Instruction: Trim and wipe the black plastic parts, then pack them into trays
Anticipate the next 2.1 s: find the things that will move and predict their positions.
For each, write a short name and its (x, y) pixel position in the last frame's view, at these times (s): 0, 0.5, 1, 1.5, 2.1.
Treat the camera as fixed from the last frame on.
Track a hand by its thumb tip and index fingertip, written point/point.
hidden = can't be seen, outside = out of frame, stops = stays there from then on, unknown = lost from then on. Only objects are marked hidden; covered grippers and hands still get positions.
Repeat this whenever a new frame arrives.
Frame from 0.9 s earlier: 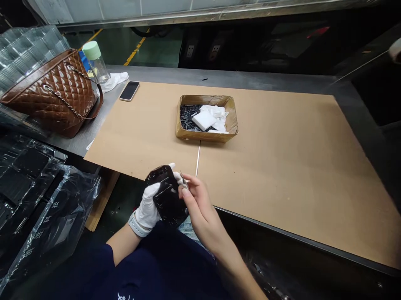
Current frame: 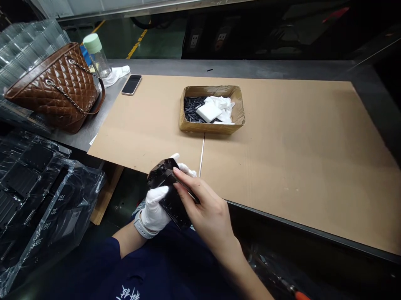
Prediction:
black plastic ribbed cover: (170, 193) (174, 193) (171, 191) (173, 191) (162, 158)
slim utility knife: (188, 192) (194, 185) hidden hidden (221, 162)
left hand: (163, 183)/(179, 168) (163, 183)/(178, 178) (166, 188)/(183, 185) (172, 186)/(185, 183) (165, 155)/(163, 147)
right hand: (178, 185)/(171, 169) (186, 185)/(182, 170) (177, 188)/(169, 166) (182, 184)/(171, 166) (214, 112)/(214, 107)

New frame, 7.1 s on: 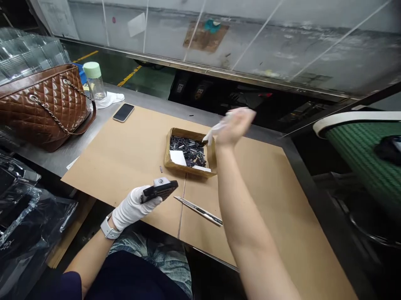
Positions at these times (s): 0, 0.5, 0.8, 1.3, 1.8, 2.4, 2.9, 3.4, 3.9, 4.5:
black plastic ribbed cover: (160, 191) (150, 184) (146, 183) (148, 181) (147, 185) (148, 193) (143, 194) (145, 191) (147, 188) (147, 194)
white wiping cloth: (219, 127) (195, 144) stops
white sponge block: (178, 157) (175, 156) (173, 155) (175, 158) (150, 173) (156, 177) (152, 179) hidden hidden (153, 176)
left hand: (160, 199)/(165, 189) (152, 191)/(152, 179) (149, 188)/(149, 176) (150, 187)/(152, 176) (152, 187)/(157, 184) (153, 190)/(158, 185) (151, 191)/(152, 187) unknown
right hand: (212, 116)/(203, 120) (171, 158)/(178, 154) (172, 160)/(175, 153) (179, 155)/(171, 155) (151, 170)/(147, 158) (152, 178)/(156, 181) (150, 176)/(153, 180) (140, 188)/(151, 184) (142, 185)/(152, 182) (152, 173)/(153, 177)

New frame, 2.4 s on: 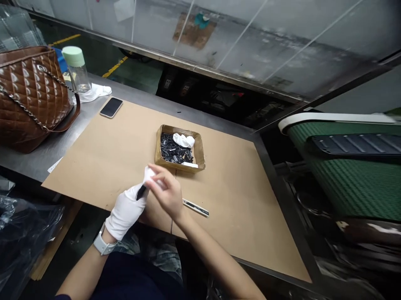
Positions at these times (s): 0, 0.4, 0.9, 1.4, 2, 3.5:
black plastic ribbed cover: (142, 191) (137, 193) (139, 189) (141, 186) (141, 192) (134, 195)
right hand: (147, 177)/(151, 180) (146, 175)/(148, 179) (135, 188)/(146, 183) (136, 184)/(146, 180) (148, 172)/(148, 176) (137, 185)/(140, 187)

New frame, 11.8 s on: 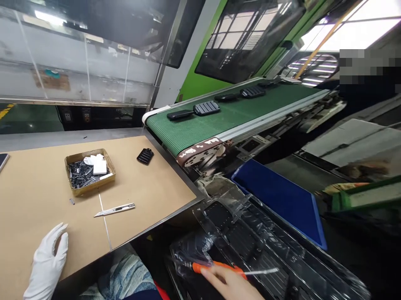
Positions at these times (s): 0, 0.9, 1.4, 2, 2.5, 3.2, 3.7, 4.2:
black plastic ribbed cover: (145, 156) (117, 182) (73, 249) (53, 255) (16, 262) (61, 254) (74, 271) (75, 272)
slim utility knife: (115, 210) (115, 210) (115, 210) (115, 210) (115, 210) (121, 216) (94, 250) (94, 250)
left hand: (66, 236)/(65, 227) (84, 217)/(94, 208) (71, 243)/(89, 227) (50, 248)/(63, 225) (11, 255)/(30, 230) (46, 242)/(67, 221) (64, 270)/(92, 236) (71, 262)/(93, 237)

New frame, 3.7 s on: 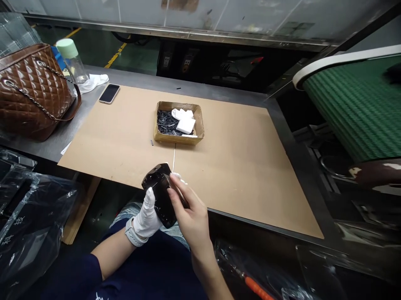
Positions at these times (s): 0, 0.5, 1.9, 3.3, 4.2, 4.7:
black plastic ribbed cover: (163, 194) (163, 196) (158, 189) (132, 157) stops
slim utility knife: (177, 192) (174, 192) hidden (183, 156) stops
white wiping cloth: (182, 114) (182, 114) (182, 114) (152, 119) (148, 153) (142, 154)
left hand: (150, 187)/(172, 180) (156, 186)/(172, 181) (141, 176)/(168, 173) (133, 157)/(133, 158) (139, 160)/(139, 159) (139, 160)/(139, 158)
right hand: (169, 192)/(168, 175) (168, 194)/(165, 179) (178, 174)/(173, 160) (158, 127)/(152, 119) (148, 161)/(141, 147) (142, 159)/(134, 146)

